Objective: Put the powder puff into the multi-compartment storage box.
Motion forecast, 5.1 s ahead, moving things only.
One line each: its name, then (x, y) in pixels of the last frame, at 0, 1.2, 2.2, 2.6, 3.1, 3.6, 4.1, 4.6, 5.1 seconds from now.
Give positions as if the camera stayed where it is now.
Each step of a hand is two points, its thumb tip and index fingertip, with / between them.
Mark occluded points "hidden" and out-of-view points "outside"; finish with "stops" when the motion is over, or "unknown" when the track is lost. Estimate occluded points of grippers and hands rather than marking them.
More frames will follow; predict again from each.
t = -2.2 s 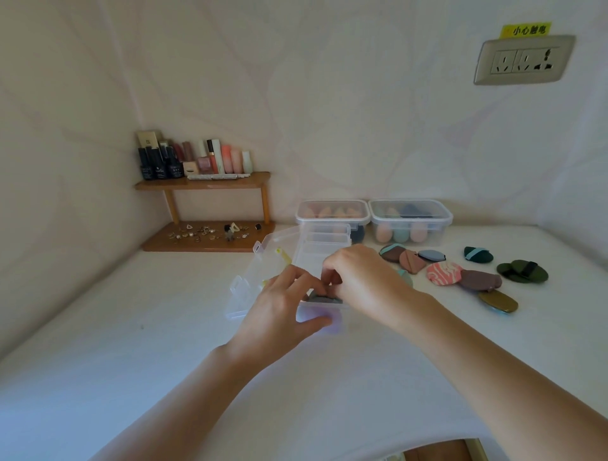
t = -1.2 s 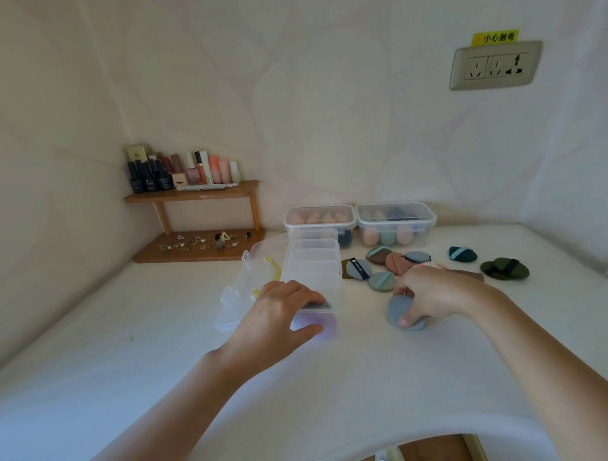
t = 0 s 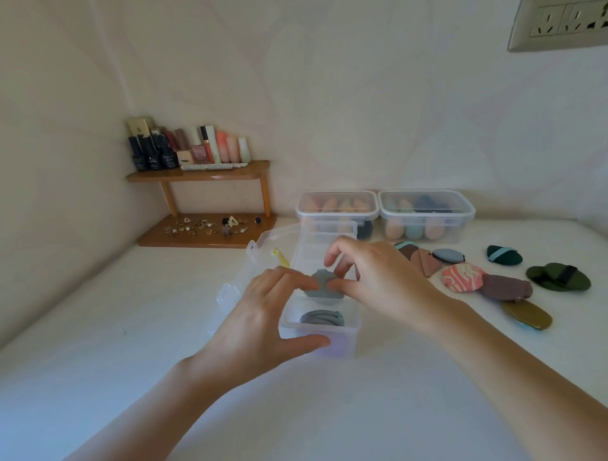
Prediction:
clear multi-compartment storage box: (323, 297) (331, 285) (331, 296) (329, 296) (334, 306) (334, 303) (333, 297) (331, 295) (335, 302)
grey-blue puff with mint ribbon: hidden (406, 283) (342, 276) (343, 276) (344, 290) (338, 310) hidden hidden hidden
light blue puff with black ribbon: (381, 271) (381, 271) (381, 271) (381, 271) (381, 271) (381, 271) (381, 271) (384, 260) (338, 284)
left hand: (331, 341)/(320, 287) (366, 342)/(344, 298) (366, 349)/(338, 307) (364, 349)/(337, 305) (366, 351)/(345, 301) (364, 354)/(341, 305) (365, 355)/(357, 304) (364, 352)/(348, 293) (363, 354)/(343, 307)
right hand: (322, 282)/(324, 266) (399, 284)/(403, 281) (346, 263)/(342, 262) (350, 262)/(345, 259) (344, 271)/(339, 271) (338, 296)/(329, 300) (384, 252)/(385, 260) (378, 259)/(381, 271) (336, 273)/(338, 265)

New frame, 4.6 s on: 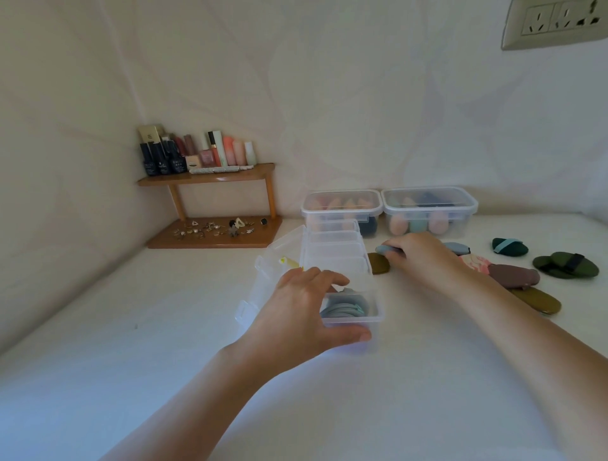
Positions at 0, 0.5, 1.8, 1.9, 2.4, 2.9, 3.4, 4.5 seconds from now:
light blue puff with black ribbon: (389, 251) (344, 266) (361, 287) (360, 289) (357, 288) hidden hidden hidden
light blue puff with navy ribbon: (456, 248) (456, 248) (456, 248) (456, 248) (449, 250) (455, 205) (351, 260) (349, 282)
left hand: (372, 335)/(355, 280) (371, 337)/(350, 294) (373, 337)/(366, 279) (373, 337)/(367, 286) (372, 333)/(365, 281) (375, 335)/(363, 289) (373, 331)/(359, 291) (373, 335)/(358, 287)
right hand: (383, 251)/(387, 264) (342, 260)/(344, 250) (436, 220)/(434, 231) (453, 235)/(454, 238) (438, 254)/(454, 251) (462, 197)/(460, 215) (353, 257)/(334, 232) (347, 280)/(345, 279)

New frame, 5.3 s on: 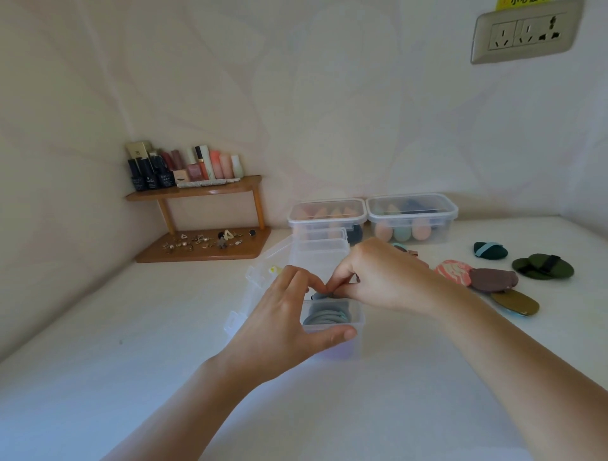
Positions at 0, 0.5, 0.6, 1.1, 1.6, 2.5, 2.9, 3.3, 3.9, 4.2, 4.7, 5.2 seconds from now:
clear multi-compartment storage box: (325, 295) (325, 288) (326, 286) (336, 291) (347, 311) stops
light blue puff with navy ribbon: (323, 296) (355, 309) stops
mauve puff with teal ribbon: (399, 247) (399, 247) (399, 247) (396, 251) (401, 214) hidden hidden hidden hidden hidden hidden hidden
mauve round powder puff: (495, 278) (495, 278) (495, 278) (495, 278) (495, 278) (495, 278) (503, 286) (452, 232) (361, 282) hidden hidden hidden
mauve round powder puff: hidden hidden hidden hidden hidden hidden hidden (517, 279) (517, 279) (517, 279) (509, 280) (504, 280)
left hand: (355, 333)/(330, 289) (357, 331)/(337, 296) (361, 338)/(346, 290) (363, 351)/(354, 303) (351, 302)/(355, 299) (355, 277)/(364, 283) (359, 290)/(361, 295) (361, 290)/(360, 292) (363, 292)/(347, 294) (364, 292)/(346, 290) (362, 289)/(357, 290) (351, 287)/(355, 288)
right hand: (332, 284)/(318, 292) (371, 230)/(370, 246) (403, 233)/(406, 248) (392, 256)/(396, 256) (402, 213)/(407, 230) (434, 239)/(441, 245) (487, 291)/(489, 273) (441, 227)/(441, 215) (350, 283)/(344, 279) (351, 281)/(347, 296) (442, 231)/(441, 246) (508, 278)/(520, 267)

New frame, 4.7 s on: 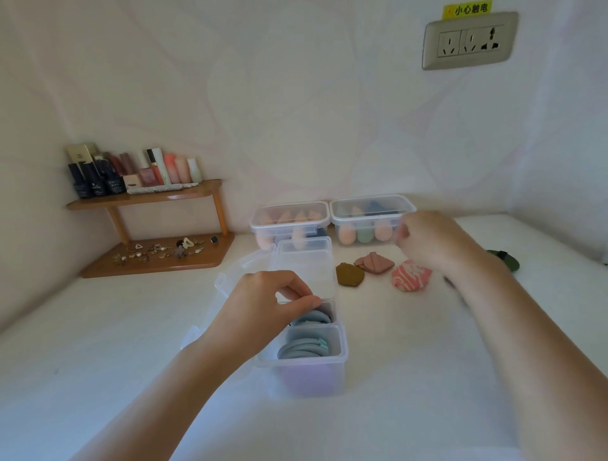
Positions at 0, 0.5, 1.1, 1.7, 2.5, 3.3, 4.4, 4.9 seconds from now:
mauve round powder puff: (462, 278) (459, 277) (428, 230) (315, 267) (316, 296) (317, 298) hidden hidden
dark teal puff with light ribbon: (447, 250) (447, 250) (447, 250) (447, 250) (447, 250) hidden (416, 211) (321, 270)
left hand: (322, 295)/(317, 296) (311, 294)/(316, 294) (314, 292)/(315, 293) (314, 294)/(316, 291) (301, 293)/(317, 299) (301, 280)/(315, 292) (319, 292)/(332, 295) (315, 289)/(327, 292)
right hand: (400, 232)/(400, 247) (462, 275)/(473, 263) (434, 226)/(426, 218) (322, 261)/(314, 252) (323, 287)/(305, 301) (409, 226)/(405, 234) (435, 193)/(429, 206) (314, 252)/(315, 259)

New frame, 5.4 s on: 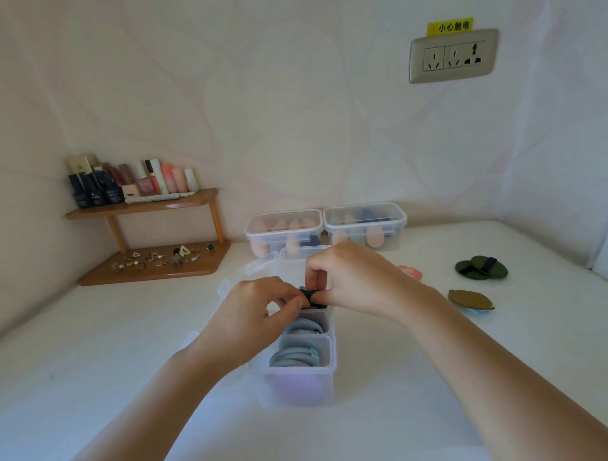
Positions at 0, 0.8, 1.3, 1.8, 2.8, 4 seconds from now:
clear multi-compartment storage box: (302, 327) (302, 327) (302, 327) (302, 327) (310, 335) (309, 342)
dark teal puff with light ribbon: (312, 298) (320, 309) (319, 304) (313, 308) (312, 306) (321, 312)
olive oval powder puff: (471, 300) (471, 300) (472, 301) (432, 269) (323, 306) (329, 307)
left hand: (300, 296)/(312, 298) (306, 297)/(314, 301) (319, 310)/(337, 292) (322, 305)/(326, 294) (321, 300)/(311, 298) (321, 289)/(324, 292)
right hand: (311, 294)/(306, 288) (321, 306)/(325, 322) (453, 291)/(455, 285) (430, 272)/(427, 265) (308, 284)/(307, 295) (342, 249)/(334, 253)

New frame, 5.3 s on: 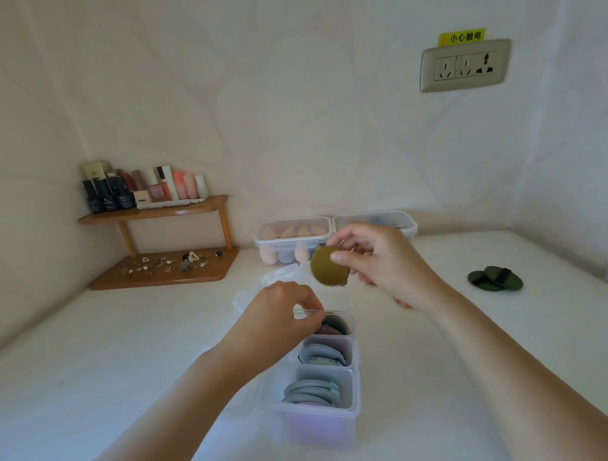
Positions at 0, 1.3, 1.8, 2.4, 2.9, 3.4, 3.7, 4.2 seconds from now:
olive pentagonal powder puff: (330, 265) (337, 319) hidden hidden hidden hidden hidden hidden
green round puff with black ribbon: (503, 278) (503, 278) (448, 291) (399, 231) (336, 295) (339, 305) (336, 305) (344, 315)
green round puff with black ribbon: (481, 280) hidden (439, 294) (425, 283) (425, 283) (425, 283) (425, 283) hidden
left hand: (325, 305)/(327, 306) (323, 307)/(339, 311) (325, 304)/(337, 310) (327, 304)/(338, 309) (327, 305)/(333, 303) (323, 310)/(333, 315) (323, 312)/(335, 316) (334, 311)/(348, 297)
right hand: (331, 256)/(330, 249) (444, 254)/(447, 248) (424, 283)/(424, 272) (398, 231)/(399, 229) (327, 291)/(324, 283) (336, 302)/(321, 311) (331, 292)/(333, 296) (349, 307)/(331, 321)

